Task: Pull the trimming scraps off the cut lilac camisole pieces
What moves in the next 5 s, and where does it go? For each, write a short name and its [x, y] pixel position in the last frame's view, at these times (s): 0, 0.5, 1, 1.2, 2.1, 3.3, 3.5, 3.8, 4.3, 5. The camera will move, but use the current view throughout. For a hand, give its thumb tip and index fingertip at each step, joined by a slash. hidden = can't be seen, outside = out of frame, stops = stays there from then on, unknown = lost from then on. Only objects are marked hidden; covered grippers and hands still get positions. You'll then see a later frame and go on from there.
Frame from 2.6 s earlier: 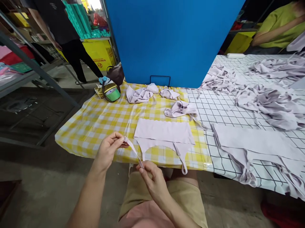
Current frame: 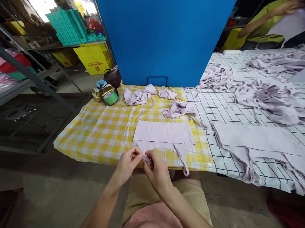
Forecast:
left hand: [144, 153]/[142, 159] [145, 154]/[141, 159] [146, 154]/[142, 158] [146, 153]/[142, 158] [148, 148]/[144, 152] [149, 152]/[152, 154] [149, 150]/[149, 152] [153, 157]/[154, 160] [150, 152]/[147, 156] [152, 159]/[156, 154]
right hand: [145, 159]/[143, 156] [145, 160]/[145, 163] [147, 160]/[147, 163] [147, 161]/[147, 164] [152, 158]/[151, 161] [154, 157]/[154, 160] [154, 157]/[154, 160] [156, 157]/[155, 159] [157, 159]/[156, 161] [157, 160]/[156, 162]

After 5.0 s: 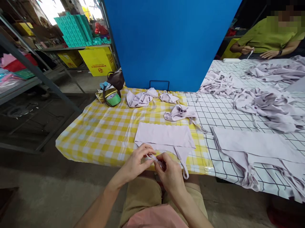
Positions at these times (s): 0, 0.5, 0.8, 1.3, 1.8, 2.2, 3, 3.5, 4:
left hand: [153, 159]/[157, 155] [153, 159]/[152, 163] [148, 156]/[148, 160] [148, 157]/[146, 151] [151, 157]/[152, 164] [151, 158]/[152, 159] [148, 156]/[146, 160] [147, 152]/[142, 156] [150, 146]/[148, 150]

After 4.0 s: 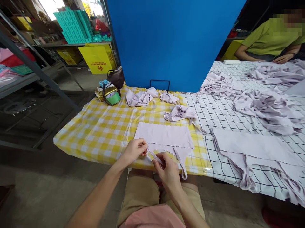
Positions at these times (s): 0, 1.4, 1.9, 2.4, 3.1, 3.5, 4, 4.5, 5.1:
left hand: [149, 146]/[147, 150] [157, 150]/[156, 154] [159, 152]/[157, 154] [159, 149]/[154, 154] [152, 147]/[153, 144] [152, 145]/[148, 142] [150, 142]/[149, 138] [151, 137]/[153, 135] [153, 140]/[158, 138]
right hand: [155, 160]/[155, 159] [160, 154]/[157, 152] [159, 154]/[157, 152] [159, 154]/[157, 153] [160, 154]/[158, 152] [159, 154]/[157, 156] [159, 153]/[156, 157] [154, 157]/[152, 161] [156, 162]/[156, 167]

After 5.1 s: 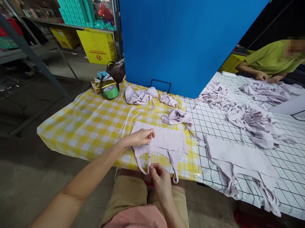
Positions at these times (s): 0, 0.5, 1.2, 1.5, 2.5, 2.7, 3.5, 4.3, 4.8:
left hand: [149, 141]/[154, 140] [164, 147]/[169, 146] [163, 146]/[169, 146] [155, 151]/[161, 150] [143, 154]/[145, 148] [142, 146]/[145, 144] [149, 140]/[149, 142] [148, 139]/[148, 142] [143, 143]/[147, 145]
right hand: [150, 164]/[149, 169] [164, 171]/[162, 175] [163, 170]/[162, 175] [163, 170]/[163, 169] [146, 157]/[141, 155] [149, 150]/[148, 151] [153, 141]/[151, 143] [153, 140]/[150, 142] [144, 165]/[148, 158]

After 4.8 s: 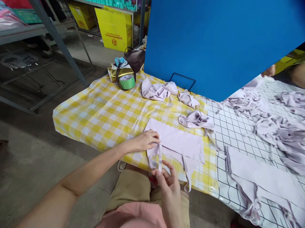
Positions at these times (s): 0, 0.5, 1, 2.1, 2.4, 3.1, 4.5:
left hand: [157, 144]/[162, 146] [150, 143]/[158, 142] [148, 144]/[154, 137] [152, 163]/[148, 163] stops
right hand: [159, 170]/[162, 162] [148, 182]/[148, 174] [148, 187]/[148, 176] [168, 171]/[163, 168] [164, 163]/[159, 159] [158, 161]/[150, 160] [155, 157]/[152, 158]

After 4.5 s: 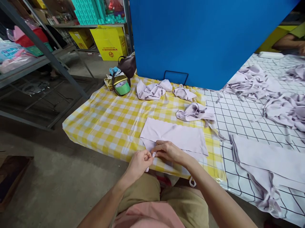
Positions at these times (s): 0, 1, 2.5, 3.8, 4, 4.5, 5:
lilac camisole: [173, 141] [173, 141] [173, 142] [174, 143] [174, 141] [172, 140] [182, 123]
left hand: [152, 158]/[150, 162] [152, 171]/[151, 173] [180, 148]/[188, 146] [157, 144]/[164, 134] [151, 131]/[155, 123] [149, 118]/[146, 120] [155, 106]/[151, 104]
right hand: [154, 154]/[151, 155] [158, 143]/[156, 142] [199, 192]/[197, 189] [148, 176]/[148, 174] [168, 167]/[167, 164] [199, 132]/[207, 135] [224, 117]/[227, 120]

